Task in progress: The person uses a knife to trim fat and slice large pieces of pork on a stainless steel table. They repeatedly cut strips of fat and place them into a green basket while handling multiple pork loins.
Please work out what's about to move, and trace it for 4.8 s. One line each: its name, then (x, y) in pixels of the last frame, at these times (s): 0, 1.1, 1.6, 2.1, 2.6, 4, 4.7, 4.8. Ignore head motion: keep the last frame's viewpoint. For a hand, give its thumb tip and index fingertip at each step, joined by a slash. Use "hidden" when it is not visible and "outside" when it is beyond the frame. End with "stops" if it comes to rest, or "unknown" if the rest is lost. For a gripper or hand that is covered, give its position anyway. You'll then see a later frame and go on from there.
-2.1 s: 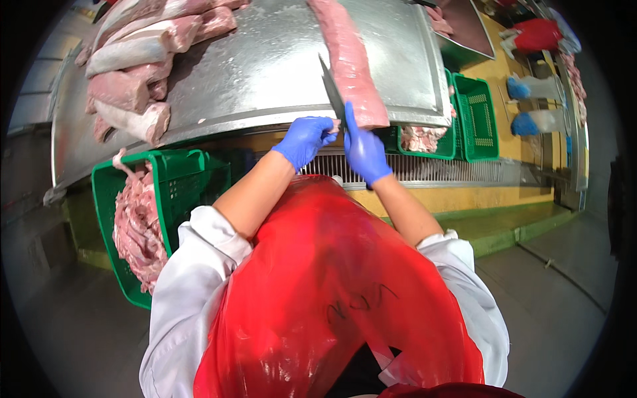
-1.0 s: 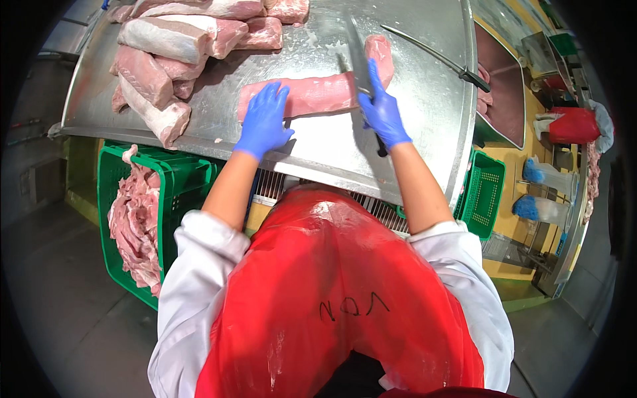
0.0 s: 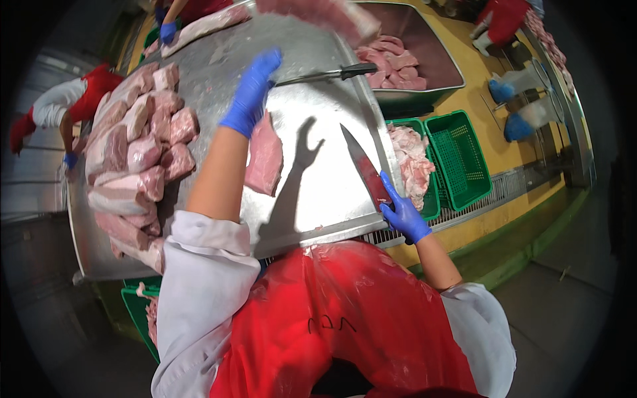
black-handled butcher knife: (373, 182) (380, 211) (342, 220) (364, 202) (370, 183) (279, 154) (289, 190) (291, 224)
pork loin with fat cap: hidden hidden (127, 192) (235, 214) (242, 182) (254, 174) (247, 156) (248, 157)
left hand: (267, 72)/(266, 66) (115, 171)/(122, 126) (125, 190)/(118, 172) (279, 206)/(262, 170) (257, 191)/(217, 176) (253, 150)/(235, 131) (252, 138)/(239, 119) (253, 135)/(242, 116)
right hand: (382, 209)/(382, 175) (378, 236)/(390, 208) (344, 246)/(357, 216) (366, 232)/(379, 201) (376, 204)/(381, 175) (272, 155)/(269, 130) (284, 190)/(283, 163) (297, 238)/(294, 206)

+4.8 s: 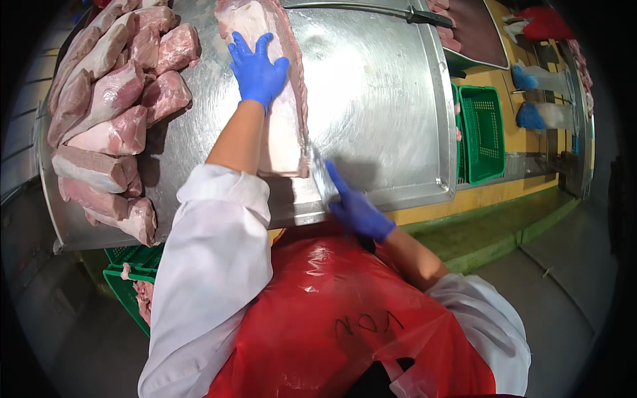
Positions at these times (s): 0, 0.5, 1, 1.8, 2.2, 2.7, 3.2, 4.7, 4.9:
black-handled butcher knife: (326, 184) (440, 203) (448, 153) (252, 158) (262, 208) (238, 123) (251, 43) (313, 96) (356, 135)
pork loin with fat cap: (267, 88) (237, 71) (260, 108) (258, 107) (258, 107) (258, 107) (249, 127) (321, 117) (321, 117)
long pink meat strip: hidden (292, 58) (292, 58) (174, 155) (157, 160) (131, 371) hidden hidden hidden
left hand: (280, 60)/(266, 34) (239, 53)/(224, 45) (278, 98)/(266, 77) (138, 167)/(146, 162) (99, 203)/(116, 203) outside/(125, 397) (269, 211)/(247, 191) (296, 90)/(295, 94) (283, 94)/(283, 97)
right hand: (333, 202)/(332, 161) (433, 219)/(449, 183) (446, 178)/(457, 144) (263, 168)/(241, 136) (278, 216)/(252, 188) (249, 139)/(222, 110) (258, 50)/(238, 21) (334, 113)/(303, 86) (367, 144)/(334, 114)

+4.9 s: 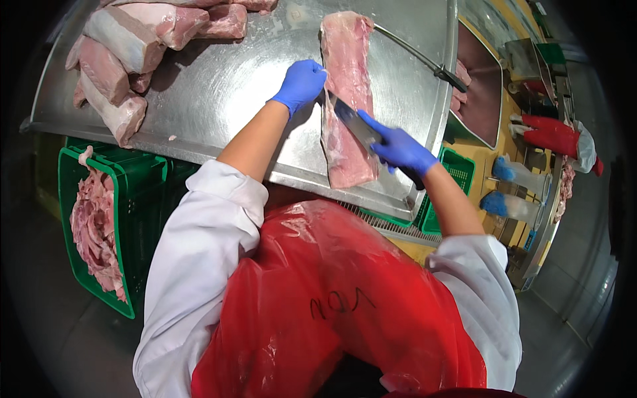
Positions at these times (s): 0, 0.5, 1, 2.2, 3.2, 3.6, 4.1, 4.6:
black-handled butcher knife: (365, 131) (342, 121) (336, 140) (333, 141) (433, 208) (347, 151) (399, 201) (433, 225)
pork loin with fat cap: (347, 99) (347, 99) (347, 99) (347, 99) (367, 111) (375, 110) (375, 110) (351, 123)
thin pork trimming: hidden (325, 85) (310, 105) (306, 131) hidden hidden hidden hidden
left hand: (325, 75)/(322, 78) (319, 71)/(317, 72) (286, 76)/(288, 81) (279, 107)/(281, 104) (353, 159)/(361, 137) (318, 155)/(316, 155) (398, 171)/(426, 148) (342, 123)/(354, 115)
right hand: (371, 142)/(357, 109) (365, 142)/(345, 110) (363, 166)/(350, 134) (342, 182)/(349, 146) (425, 219)/(442, 192) (355, 174)/(353, 139) (398, 212)/(403, 183) (423, 240)/(439, 225)

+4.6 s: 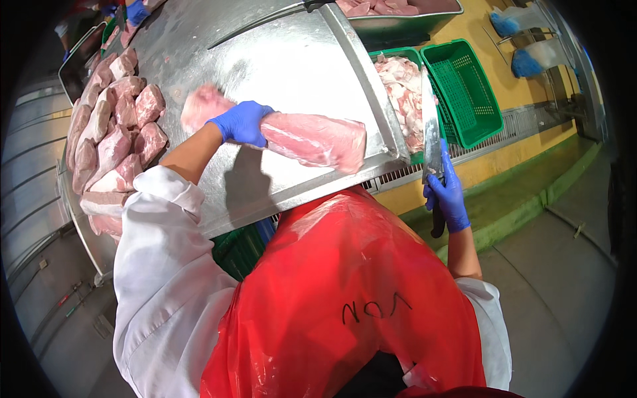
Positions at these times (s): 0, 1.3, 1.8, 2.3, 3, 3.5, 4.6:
black-handled butcher knife: (432, 149) (383, 116) (346, 65) (287, 77) (264, 60) (287, 108) (228, 132)
pork loin with fat cap: (274, 129) (229, 117) (228, 121) (224, 118) (225, 124) (212, 138) (212, 138)
long pork fat strip: hidden hidden hidden hidden hidden (277, 64) (255, 75)
left hand: (261, 141)/(272, 120) (275, 83)/(267, 75) (296, 88)/(288, 79) (264, 75)/(253, 74) (278, 71)/(275, 69) (282, 69)/(283, 68) (271, 56)/(260, 54)
right hand: (428, 176)/(441, 144) (380, 136)/(387, 101) (338, 77)/(355, 49) (290, 94)/(292, 60) (277, 116)/(273, 113) (288, 127)/(288, 132) (233, 158)/(231, 130)

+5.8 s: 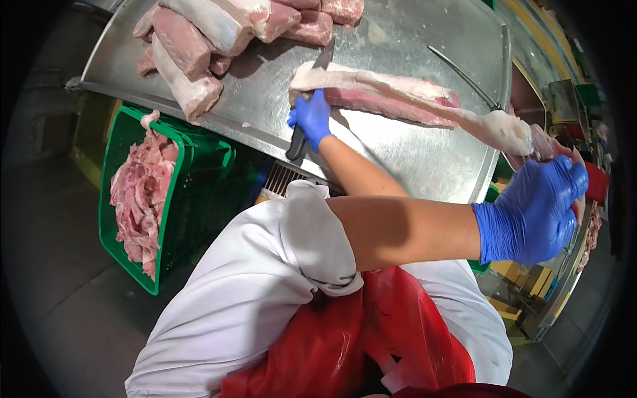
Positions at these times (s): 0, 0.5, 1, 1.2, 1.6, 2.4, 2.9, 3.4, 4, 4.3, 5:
black-handled butcher knife: (312, 92) (265, 99) (428, 205) (394, 178) (384, 164) (404, 179) (451, 202) (451, 214) (447, 167) (446, 161) (444, 176)
long pork fat strip: (468, 119) (444, 97) (408, 143) (409, 144) (414, 147) (436, 155) (436, 155) (426, 159) (439, 155) (426, 145) (431, 137)
short meaty pork offcut: hidden hidden hidden hidden hidden (150, 107) (149, 169) hidden hidden hidden hidden
right hand: (291, 107)/(307, 85) (285, 133)/(291, 103) (433, 230)/(436, 197) (406, 198)/(402, 165) (400, 182)/(392, 153) (416, 193)/(413, 163) (447, 220)/(456, 201) (447, 238)/(456, 220) (443, 189)/(451, 171) (444, 185)/(449, 166) (445, 202)/(449, 183)

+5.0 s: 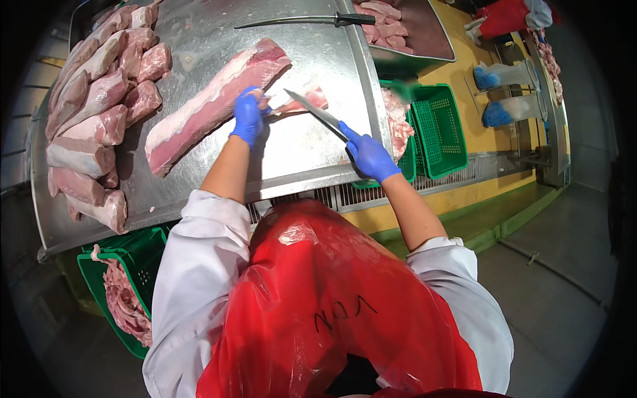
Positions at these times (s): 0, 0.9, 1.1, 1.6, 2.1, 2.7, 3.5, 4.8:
black-handled butcher knife: (331, 122) (340, 125) (389, 114) (462, 173) (409, 126) (336, 97) (282, 55) (249, 108)
pork loin with fat cap: (215, 103) (215, 103) (215, 103) (215, 103) (215, 103) (217, 96) (228, 90) (215, 99)
long pork fat strip: (281, 104) (255, 149) (247, 141) (432, 47) hidden hidden hidden hidden
small pink meat scrap: hidden (332, 102) (332, 102) (332, 102) (243, 141) hidden hidden hidden
left hand: (263, 97)/(260, 103) (241, 155)/(232, 146) (266, 147)/(262, 136) (426, 38)/(425, 34) (244, 143)/(246, 135) (164, 135)/(154, 129) (252, 52)/(247, 56) (248, 22)/(249, 27)
right hand: (350, 145)/(343, 124) (349, 127)/(340, 120) (403, 127)/(386, 128) (463, 190)/(450, 182) (404, 151)/(401, 141) (332, 110)/(330, 110) (278, 62)/(294, 43) (251, 119)/(252, 86)

